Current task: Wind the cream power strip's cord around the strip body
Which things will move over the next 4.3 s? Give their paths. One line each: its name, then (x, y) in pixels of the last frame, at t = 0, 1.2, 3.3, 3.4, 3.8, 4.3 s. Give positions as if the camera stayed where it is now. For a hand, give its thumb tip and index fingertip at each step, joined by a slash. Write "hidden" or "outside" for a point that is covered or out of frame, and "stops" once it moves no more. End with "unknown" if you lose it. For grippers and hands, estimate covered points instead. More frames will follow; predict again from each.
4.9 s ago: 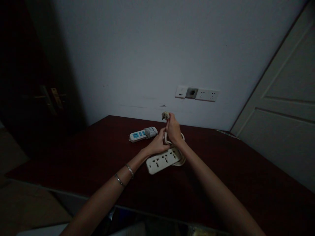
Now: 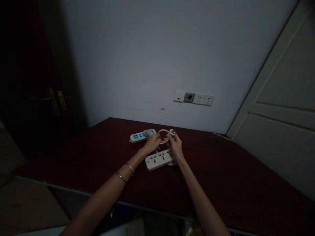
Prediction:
cream power strip with cord: (162, 159) (162, 161) (166, 164) (166, 165) (168, 166) (170, 160)
left hand: (160, 140)/(162, 141) (163, 142)/(165, 132) unknown
right hand: (169, 135)/(169, 132) (164, 142)/(163, 133) (157, 144)/(160, 141) (158, 144)/(159, 143) (160, 138)/(160, 139) (171, 126)/(170, 127)

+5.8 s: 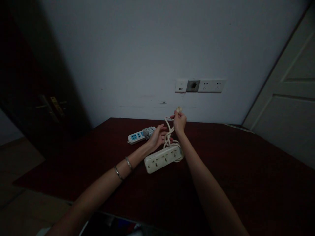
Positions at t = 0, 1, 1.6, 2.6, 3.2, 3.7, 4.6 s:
cream power strip with cord: (164, 159) (164, 161) (164, 159) (174, 178) (177, 182) (175, 172) (174, 177)
left hand: (164, 125)/(168, 129) (166, 114)/(172, 113) (174, 134)/(173, 134) (178, 139)/(175, 147) (179, 141)/(175, 148) (178, 140)/(175, 147) (173, 135)/(173, 141)
right hand: (176, 110)/(173, 115) (170, 107)/(169, 112) (180, 106)/(179, 111) (186, 120)/(186, 122) (189, 115)/(189, 117) unknown

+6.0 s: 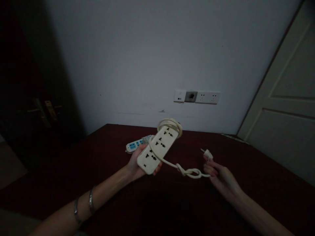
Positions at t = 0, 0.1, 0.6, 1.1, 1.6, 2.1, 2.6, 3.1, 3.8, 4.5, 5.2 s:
cream power strip with cord: (158, 147) (171, 158) (174, 190) (160, 177) (157, 173) (159, 179) (166, 175) (168, 171) (171, 173) (174, 173) (171, 166)
left hand: (149, 144)/(162, 154) (152, 151)/(167, 167) (155, 172)/(155, 183) (150, 161)/(149, 180) (150, 158)/(146, 174) (153, 162)/(146, 175) (162, 160)/(156, 171) (164, 147)/(163, 152) (170, 149)/(171, 152) (172, 167)/(172, 165) (169, 157)/(166, 161)
right hand: (206, 162)/(209, 158) (203, 157)/(205, 154) (199, 137)/(196, 138) (194, 164)/(183, 157) (192, 178)/(177, 161) (183, 171)/(172, 166) (177, 162)/(170, 155) (175, 152)/(171, 147) (175, 148)/(171, 147) (180, 148)/(178, 152) (185, 150)/(182, 147)

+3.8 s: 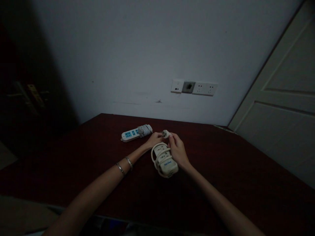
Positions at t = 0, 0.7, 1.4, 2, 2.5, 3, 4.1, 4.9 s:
cream power strip with cord: (165, 159) (167, 159) (165, 153) (164, 149) (163, 148) (164, 149) (167, 158) (165, 159)
left hand: (165, 138)/(166, 141) (166, 154)/(166, 151) (164, 144)/(160, 149) (161, 139)/(161, 143) (160, 138)/(160, 143) (160, 138)/(162, 143) (167, 146)/(165, 149) (167, 146)/(164, 149)
right hand: (170, 136)/(166, 135) (174, 136)/(172, 140) (179, 138)/(177, 135) (173, 141)/(172, 140) (171, 145)/(169, 139) (177, 145)/(173, 142) (172, 153)/(169, 148) (168, 151)/(168, 151)

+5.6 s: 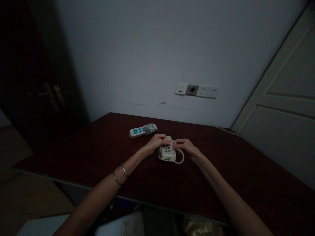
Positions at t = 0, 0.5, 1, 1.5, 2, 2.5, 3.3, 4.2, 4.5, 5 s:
left hand: (171, 142)/(167, 143) (171, 143)/(170, 143) (171, 142)/(170, 144) (171, 143)/(170, 143) (169, 143)/(169, 144) (172, 147)/(170, 144) (174, 148)/(170, 142) (172, 145)/(170, 142) unknown

